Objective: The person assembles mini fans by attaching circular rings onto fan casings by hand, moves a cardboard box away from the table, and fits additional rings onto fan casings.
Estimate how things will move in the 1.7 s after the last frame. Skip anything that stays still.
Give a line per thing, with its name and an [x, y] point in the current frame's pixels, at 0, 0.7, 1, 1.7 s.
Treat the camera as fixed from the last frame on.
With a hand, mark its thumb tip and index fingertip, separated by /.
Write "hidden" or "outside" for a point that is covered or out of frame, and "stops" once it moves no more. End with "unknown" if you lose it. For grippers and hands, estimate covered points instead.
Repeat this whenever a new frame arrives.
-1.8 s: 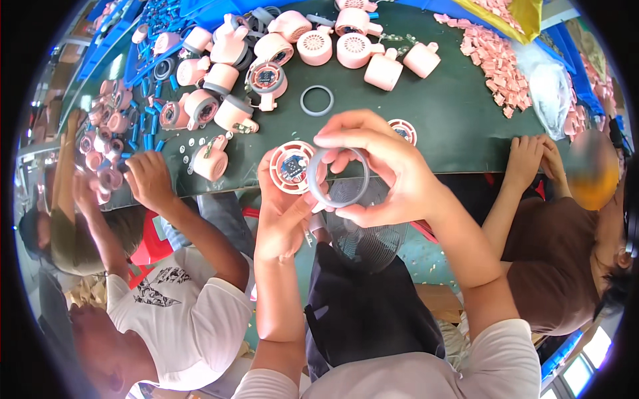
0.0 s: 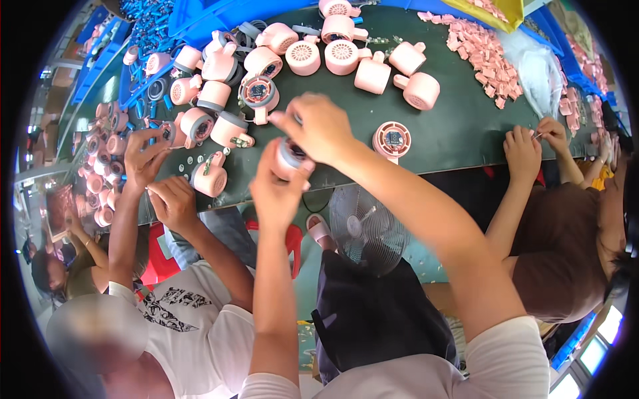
pink fan casing: [290, 161] [226, 112] stops
gray plastic ring: [292, 154] [220, 110] stops
pink fan casing: [391, 141] [389, 138] [350, 151] [296, 186]
gray plastic ring: hidden [431, 104] [415, 130] hidden
left hand: [304, 166]/[278, 141] [395, 161]/[379, 114] [344, 183]/[293, 133] [335, 248]/[287, 158]
right hand: [279, 132]/[293, 127] [467, 107]/[421, 73] [463, 132]/[407, 88] [339, 233]/[301, 223]

